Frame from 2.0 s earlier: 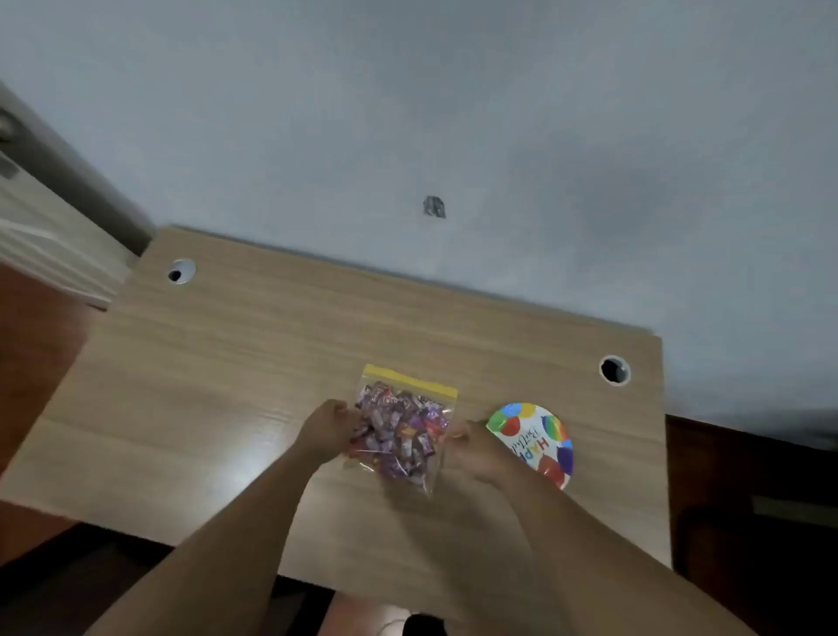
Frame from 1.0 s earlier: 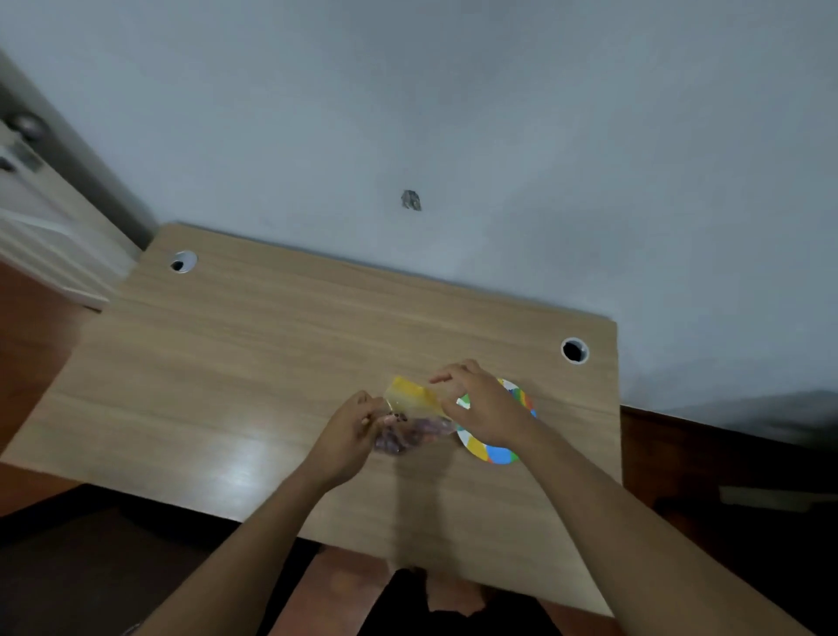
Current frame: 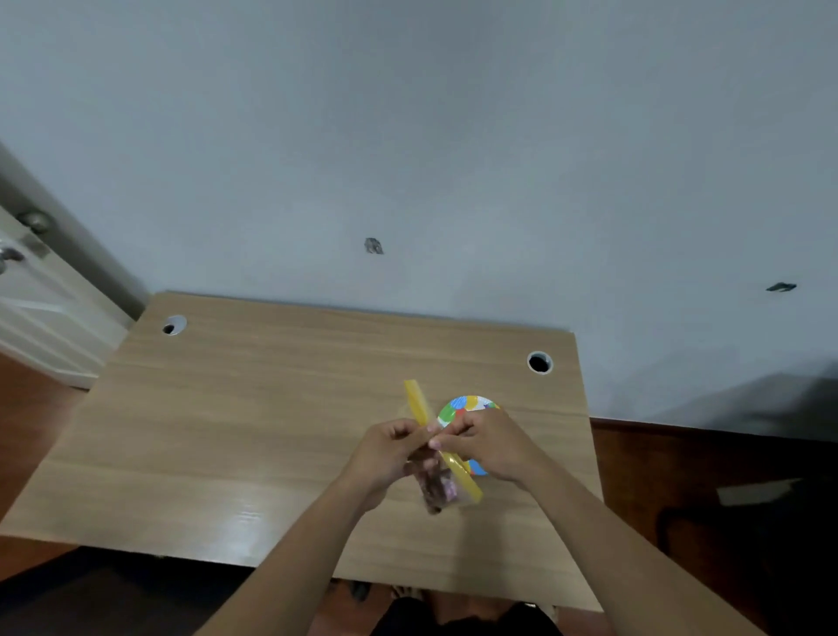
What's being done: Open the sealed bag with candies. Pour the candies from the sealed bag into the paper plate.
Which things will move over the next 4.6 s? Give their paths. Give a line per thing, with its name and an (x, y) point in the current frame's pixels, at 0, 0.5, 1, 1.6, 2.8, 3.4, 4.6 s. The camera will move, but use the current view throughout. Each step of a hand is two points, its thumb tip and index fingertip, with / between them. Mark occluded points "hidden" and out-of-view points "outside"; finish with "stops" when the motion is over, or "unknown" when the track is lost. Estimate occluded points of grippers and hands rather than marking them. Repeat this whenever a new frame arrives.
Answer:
clear zip bag of candies with yellow seal: (439, 459) (437, 446) (425, 437) (444, 454) (482, 449) (483, 477) (484, 485)
left hand: (437, 426)/(434, 443) (423, 431)/(432, 446) (377, 431)/(378, 438) (369, 440)/(390, 406) (465, 428)/(464, 427) (466, 465)/(473, 464) (467, 473)/(470, 487)
right hand: (431, 444)/(446, 447) (442, 432)/(449, 439) (472, 416)/(476, 421) (461, 416)/(468, 414) (498, 446)/(495, 448) (502, 470)/(497, 476) (504, 479)/(500, 486)

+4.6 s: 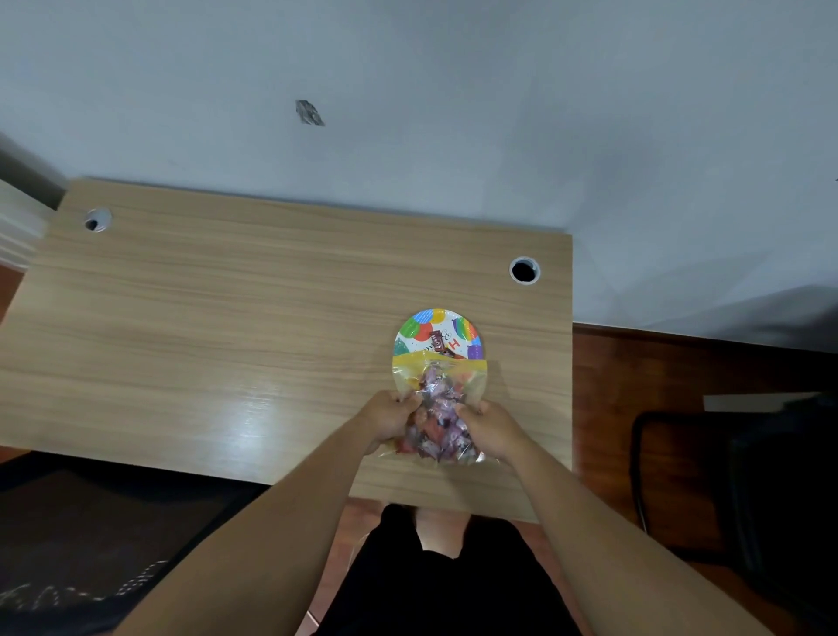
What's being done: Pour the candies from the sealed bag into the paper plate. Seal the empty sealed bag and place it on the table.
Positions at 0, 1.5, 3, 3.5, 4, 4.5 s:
clear zip bag of candies with yellow seal: (437, 409) (436, 416) (433, 413) (433, 406) (427, 367) (411, 344)
left hand: (419, 397)/(423, 410) (423, 408)/(423, 417) (433, 407)/(424, 404) (420, 373)/(420, 382) (384, 343)/(399, 342) (351, 308)/(372, 313)
right hand: (458, 405)/(456, 410) (458, 415)/(468, 430) (445, 409)/(450, 418) (461, 382)/(451, 400) (467, 361)/(457, 371) (454, 355)/(444, 356)

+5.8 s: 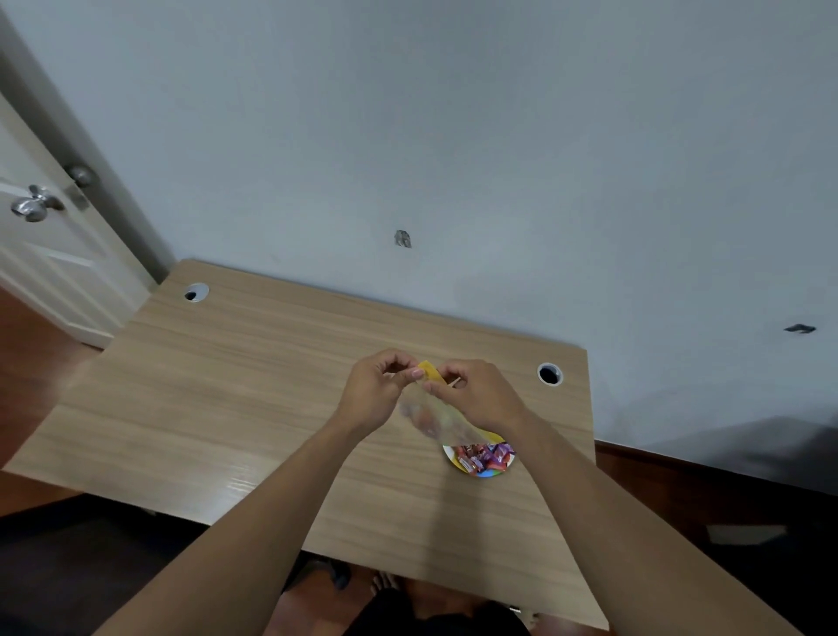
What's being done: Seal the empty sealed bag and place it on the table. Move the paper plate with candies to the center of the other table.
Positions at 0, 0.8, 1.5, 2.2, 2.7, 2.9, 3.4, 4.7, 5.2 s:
clear zip bag of candies with yellow seal: (437, 409) (429, 406) (401, 375) (374, 397) (341, 424) (328, 430) (346, 410) stops
left hand: (420, 374)/(417, 375) (411, 367)/(411, 367) (358, 335)/(362, 340) (315, 360)/(317, 366) (281, 392)/(281, 401) (270, 395)/(270, 403) (288, 382)/(288, 377) (449, 441)/(443, 431) (460, 447)/(450, 438)
right hand: (425, 384)/(437, 392) (417, 373)/(430, 384) (421, 375)/(437, 385) (401, 396)/(428, 405) (362, 426)/(384, 429) (360, 430)/(369, 429) (427, 415)/(423, 410) (509, 456)/(513, 456) (519, 457)/(523, 458)

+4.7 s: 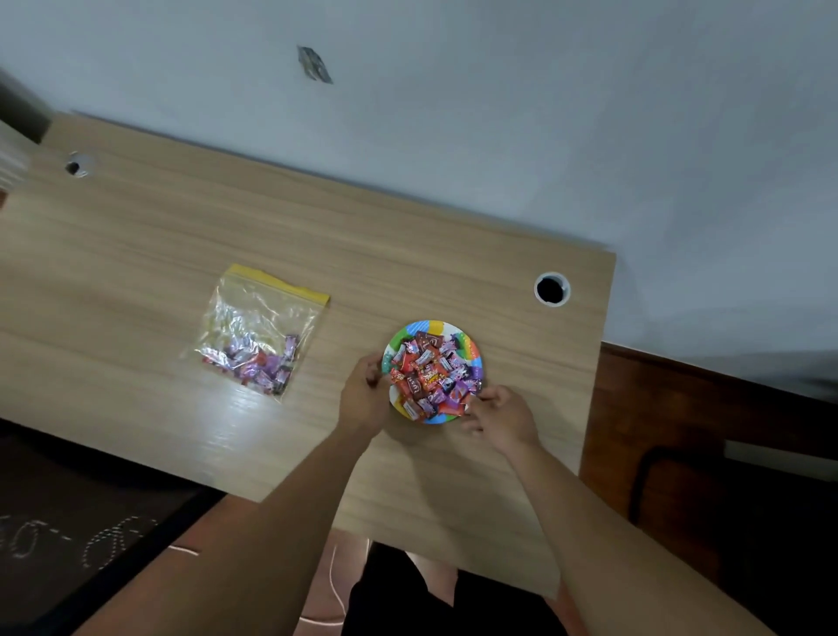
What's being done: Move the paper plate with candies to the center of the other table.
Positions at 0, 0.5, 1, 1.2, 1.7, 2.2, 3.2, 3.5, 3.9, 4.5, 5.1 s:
colorful birthday paper plate: (432, 372) (431, 384) (459, 412) (488, 450) outside outside outside outside outside outside outside
left hand: (388, 381)/(385, 364) (394, 395)/(386, 381) (407, 407)/(411, 388) (433, 432)/(440, 414) outside outside outside outside outside outside outside
right hand: (469, 400)/(473, 402) (477, 409)/(480, 412) (504, 453)/(508, 458) (529, 500)/(532, 500) outside outside outside outside outside outside outside

